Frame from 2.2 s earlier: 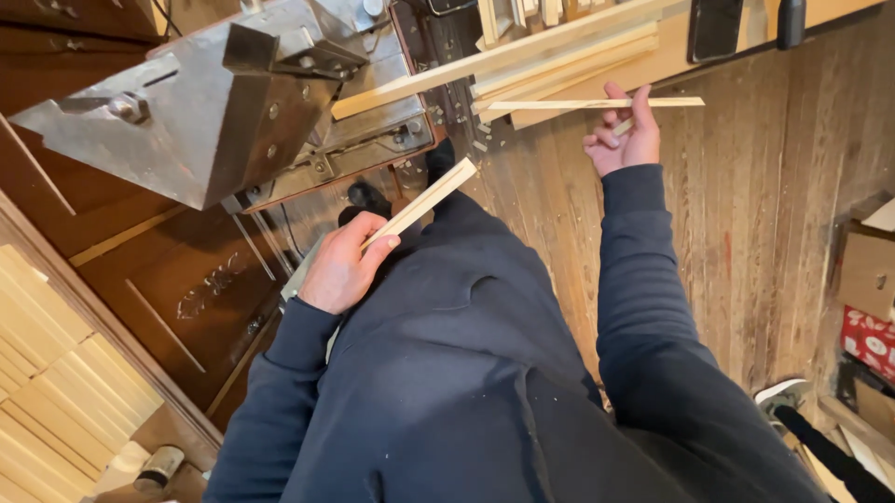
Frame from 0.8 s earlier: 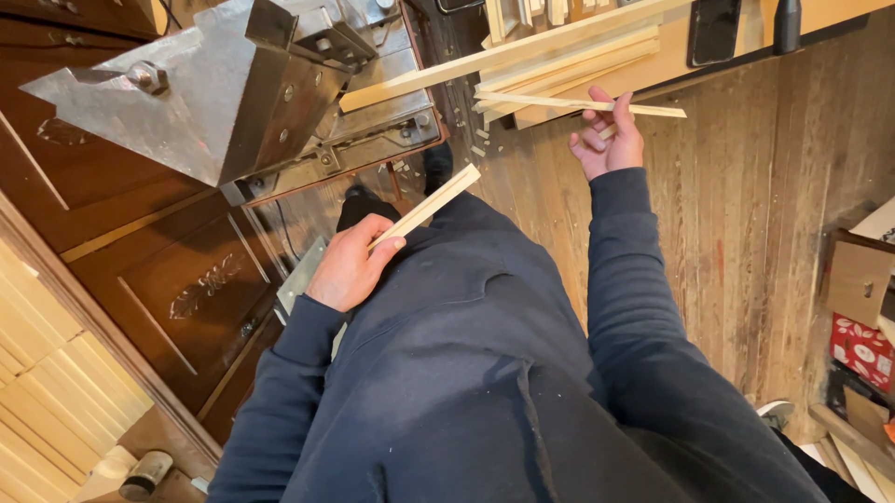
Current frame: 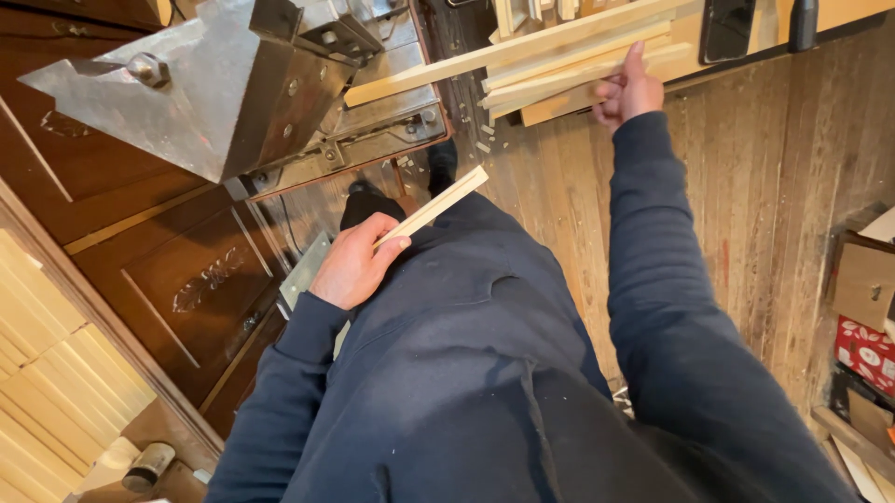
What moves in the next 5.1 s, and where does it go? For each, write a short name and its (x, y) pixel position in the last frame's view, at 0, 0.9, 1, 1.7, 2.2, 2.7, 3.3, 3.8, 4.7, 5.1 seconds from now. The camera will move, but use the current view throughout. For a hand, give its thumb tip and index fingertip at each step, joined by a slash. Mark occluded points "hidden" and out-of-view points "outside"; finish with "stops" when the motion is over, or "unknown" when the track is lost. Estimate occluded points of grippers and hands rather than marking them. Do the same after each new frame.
short mitred wooden strip: (425, 214) (429, 204) (428, 204) (418, 209) (428, 141) (458, 122) (468, 106) (463, 104) (453, 109) (454, 106)
short mitred wooden strip: (590, 78) (534, 101) stops
long wooden moulding strip: (571, 31) (605, 22) (607, 25) (599, 53) (595, 56) (623, 46) (638, 26) (640, 23) (650, 23) (659, 19)
small wooden offcut: (585, 104) (512, 51) (517, 52) (535, 92) (532, 92) (536, 84) (520, 73) hidden hidden hidden
left hand: (405, 238)/(397, 230) (418, 232)/(400, 223) (418, 232)/(399, 221) (414, 219)/(404, 210) (411, 148)/(408, 108) (438, 126)/(435, 113) (445, 123)/(438, 100) (437, 120)/(431, 97) (433, 117)/(428, 107) (433, 116)/(428, 109)
right hand: (640, 40)/(610, 73) (505, 47)/(504, 38) (500, 53)/(512, 50) (540, 88)/(501, 75) (539, 87)/(504, 79) (528, 86)/(527, 79) (514, 81)/(511, 74) (514, 82)/(514, 93) (512, 76)/(513, 91) (520, 71)/(525, 87)

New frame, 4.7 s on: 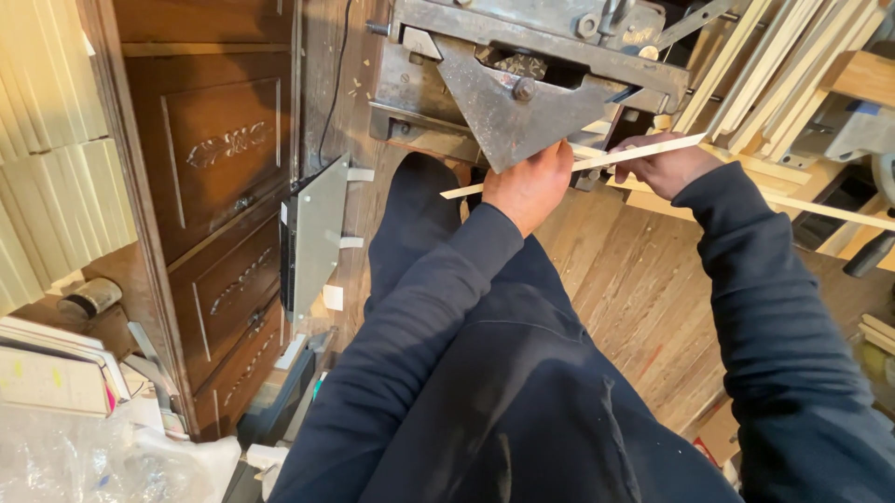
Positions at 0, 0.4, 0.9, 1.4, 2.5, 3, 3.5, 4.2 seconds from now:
short mitred wooden strip: (576, 165) (579, 163) (577, 163) (574, 159) (571, 161) (383, 221) (324, 192) (282, 182)
long wooden moulding strip: (772, 197) (780, 198) (776, 195) (772, 196) (773, 204) (726, 256) (583, 300) (561, 301)
small wooden offcut: hidden hidden hidden hidden hidden (619, 239) (508, 278) (476, 283)
left hand: (555, 161)/(554, 150) (556, 160)/(554, 151) (553, 158)/(553, 149) (551, 158)/(552, 150) (552, 149)/(551, 141) (390, 229)/(393, 223) (347, 226)/(361, 220) (305, 213)/(324, 201)
right hand: (627, 159)/(616, 169) (634, 158)/(628, 171) (626, 158)/(612, 158) (621, 159)/(612, 161) (617, 155)/(610, 157) (622, 238)/(613, 227) (510, 274)/(498, 260) (477, 275)/(468, 265)

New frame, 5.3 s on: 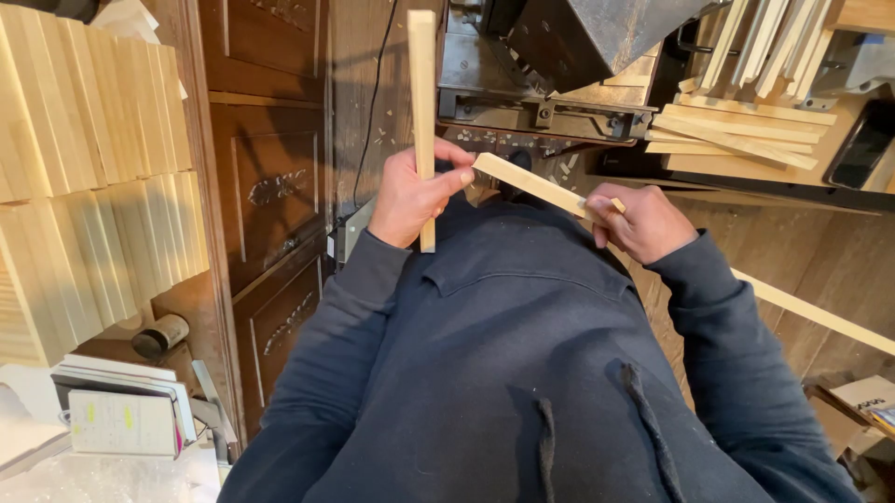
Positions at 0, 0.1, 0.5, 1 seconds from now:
short mitred wooden strip: (424, 131) (424, 128) (402, 125) (448, 129)
left hand: (467, 176)/(471, 157) (469, 169)/(467, 159) (448, 154)/(449, 157) (463, 163)/(459, 161)

